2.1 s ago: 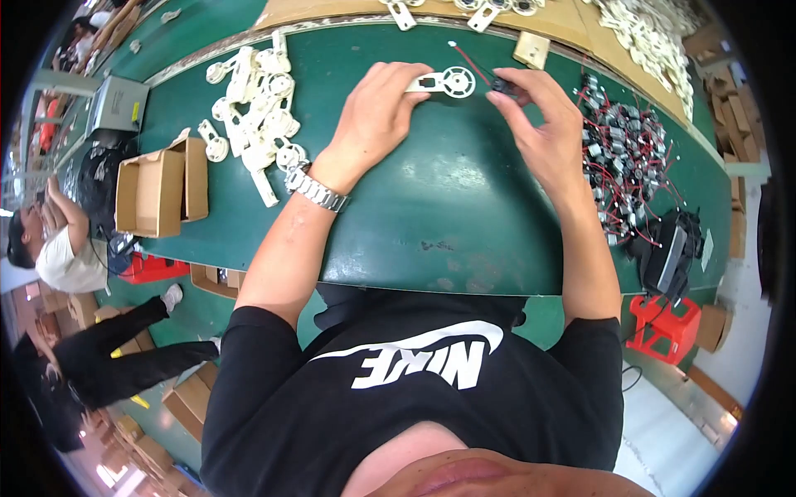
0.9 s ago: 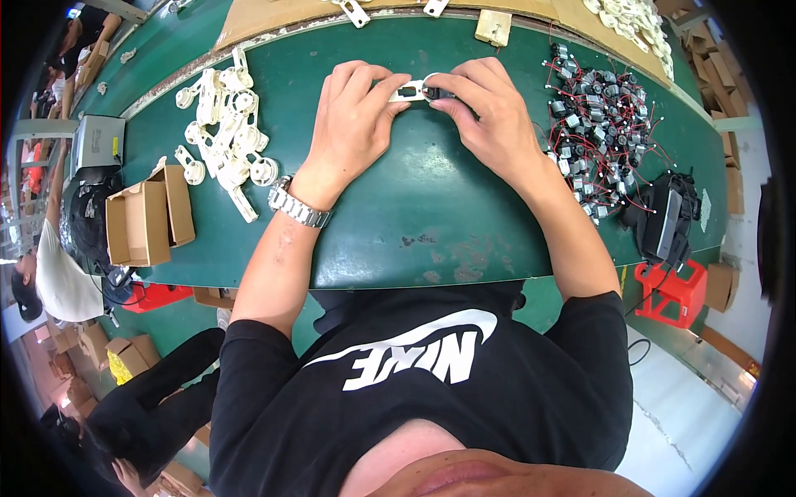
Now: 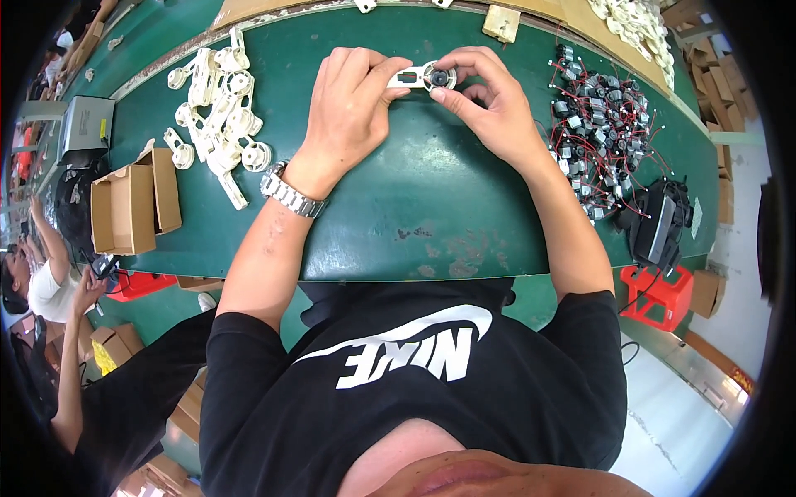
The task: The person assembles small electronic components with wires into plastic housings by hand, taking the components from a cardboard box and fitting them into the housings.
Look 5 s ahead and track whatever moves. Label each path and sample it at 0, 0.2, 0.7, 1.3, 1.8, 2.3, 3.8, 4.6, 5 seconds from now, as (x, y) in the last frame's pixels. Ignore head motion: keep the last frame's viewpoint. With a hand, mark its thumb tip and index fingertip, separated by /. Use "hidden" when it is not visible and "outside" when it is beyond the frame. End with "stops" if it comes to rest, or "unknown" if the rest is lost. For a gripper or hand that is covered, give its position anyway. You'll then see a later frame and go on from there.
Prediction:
white plastic housing: (422, 77) (424, 77) (432, 85) (432, 88) (431, 78) (459, 88) hidden hidden hidden
white plastic housing: hidden hidden hidden hidden hidden hidden hidden (217, 87) outside
left hand: (396, 88)/(407, 66) (397, 87)/(409, 65) (403, 94)/(417, 72) (406, 97)/(417, 75) (406, 90)/(417, 72) (421, 110)/(433, 85) (405, 93)/(403, 67) (412, 92)/(395, 81) (389, 67)/(364, 44)
right hand: (436, 92)/(438, 66) (441, 82)/(439, 61) (446, 84)/(433, 72) (438, 89)/(432, 76) (440, 88)/(433, 70) (469, 85)/(459, 72) (277, 47)/(272, 16) (228, 88)/(217, 78) outside

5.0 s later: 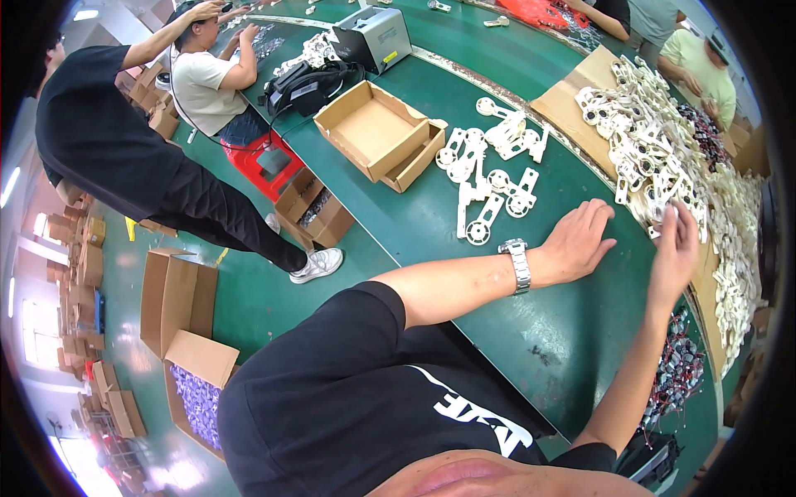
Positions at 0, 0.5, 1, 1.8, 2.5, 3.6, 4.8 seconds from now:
white plastic housing: (665, 214) (629, 267) (618, 239) (602, 216) (605, 233) (607, 241) (610, 252)
small motor with red wires: hidden hidden hidden (639, 369) (650, 294) (631, 282) (617, 284)
left hand: (607, 243)/(610, 220) (611, 281)/(630, 253) (606, 257)/(613, 234) (613, 224)/(609, 220) (609, 226)/(613, 229) (612, 235)/(615, 233) (614, 250)/(619, 237)
right hand: (667, 211)/(667, 201) (652, 259)/(649, 250) (658, 295)/(667, 286) (629, 375)/(637, 369) (644, 301)/(652, 289) (624, 283)/(632, 276) (614, 284)/(616, 278)

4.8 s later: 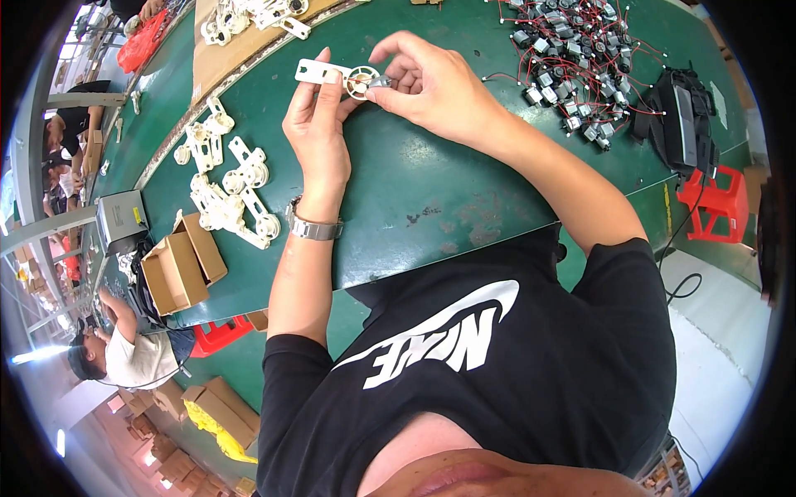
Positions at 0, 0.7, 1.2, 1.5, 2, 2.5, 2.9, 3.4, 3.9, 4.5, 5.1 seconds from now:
white plastic housing: (338, 77) (342, 78) (343, 79) (343, 81) (341, 80) (354, 79) (360, 81) (349, 77) (359, 82) outside hidden
small motor with red wires: (379, 82) (372, 78) (373, 80) (371, 81) (369, 73) (380, 73) (384, 77) (373, 73) (384, 79) outside hidden
left hand: (330, 77)/(330, 56) (346, 79)/(344, 62) (345, 78)/(343, 64) (345, 80)/(343, 64) (345, 84)/(338, 70) (355, 84)/(351, 69) (360, 85)/(353, 70) (344, 78)/(343, 65) (360, 88)/(357, 70) (264, 123)/(233, 112) (253, 150)/(236, 140)
right hand: (372, 90)/(374, 78) (376, 94)/(370, 74) (379, 86)/(379, 72) (382, 82)/(384, 72) (369, 78)/(374, 62) (376, 73)/(365, 65) (378, 71)/(365, 70) (371, 81)/(357, 68) (379, 81)/(370, 75) outside (330, 97)/(310, 82)

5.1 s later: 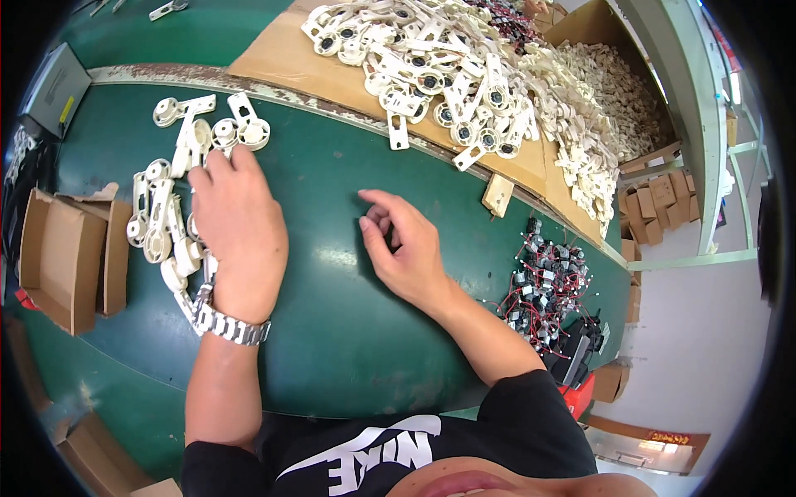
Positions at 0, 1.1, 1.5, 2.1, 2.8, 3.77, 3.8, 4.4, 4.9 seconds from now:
white plastic housing: hidden (356, 199) (371, 199) (387, 201) (381, 170) (381, 163) (377, 163) (339, 148) (380, 152)
left hand: (243, 194)/(240, 166) (342, 170)/(348, 161) (348, 178)/(357, 162) (392, 212)/(388, 184) (380, 183)/(378, 166) (385, 204)/(377, 163) (381, 203)/(373, 162) (349, 178)/(342, 140) (384, 189)/(384, 144)
right hand: (366, 222)/(366, 195) (362, 226)/(362, 218) (395, 199)/(377, 209) (432, 176)/(394, 197) (402, 188)/(385, 193) (484, 256)/(485, 236) (497, 274)/(496, 252) (480, 295)/(498, 282) (461, 239)/(479, 224)

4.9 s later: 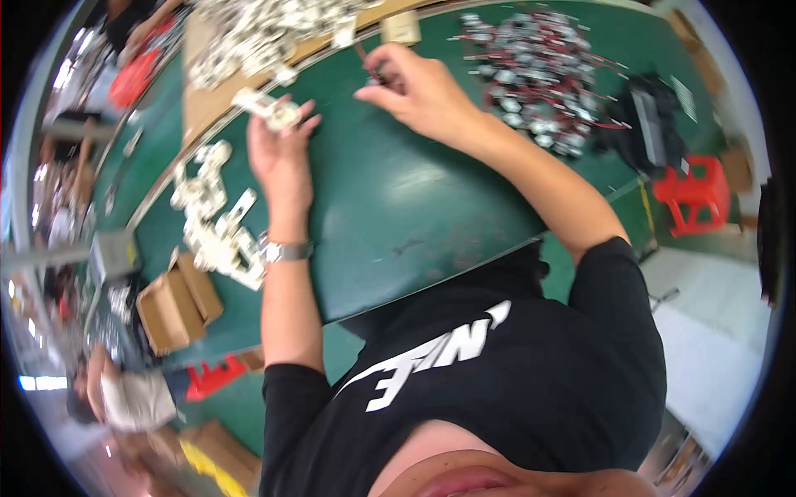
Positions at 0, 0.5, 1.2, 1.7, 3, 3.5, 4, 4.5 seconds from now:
white plastic housing: (267, 108) (304, 116) (323, 116) (349, 123) (358, 123) (350, 116) (370, 125) (366, 119)
small motor with red wires: (384, 78) (357, 119) (360, 118) (369, 128) (377, 128) (371, 123) (376, 113) (381, 103)
left hand: (290, 123)/(270, 101) (323, 132)/(309, 103) (348, 138)/(311, 99) (371, 150)/(344, 114) (375, 151)/(354, 122) (370, 146)/(345, 116) (381, 149)/(355, 120) (344, 125)/(332, 128)
right hand: (360, 97)/(370, 74) (354, 131)/(348, 112) (357, 130)/(360, 115) (371, 138)/(362, 125) (374, 130)/(376, 118) (373, 121)/(366, 114) (372, 108)/(354, 115) (382, 99)/(377, 92)

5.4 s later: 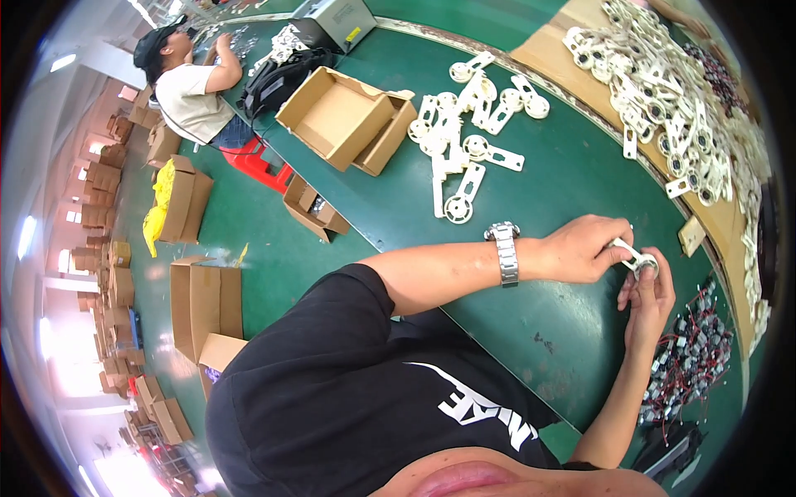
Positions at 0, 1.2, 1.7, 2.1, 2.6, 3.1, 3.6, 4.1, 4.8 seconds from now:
white plastic housing: (634, 256) (626, 247) (626, 248) (626, 246) (624, 240) (628, 241) (661, 153) hidden hidden
small motor with red wires: (647, 266) (639, 258) (639, 259) (637, 256) (637, 251) (641, 250) hidden hidden hidden
white plastic housing: (531, 98) (531, 98) (531, 98) (531, 98) (531, 98) (531, 98) (531, 98) (522, 87) (634, 186)
left hand: (626, 256)/(624, 248) (618, 240)/(615, 235) (620, 241)/(616, 236) (621, 239)/(618, 234) (619, 234)/(616, 227) (620, 236)/(618, 230) (617, 189)/(608, 159) (618, 204)/(610, 188) (620, 204)/(624, 187)
right hand: (650, 264)/(646, 247) (644, 254)/(632, 238) (641, 251)/(629, 240) (636, 252)/(630, 236) (635, 253)/(631, 233) (636, 252)/(633, 237) (687, 159)/(677, 166) (520, 107)/(536, 87) (611, 223)/(635, 196)

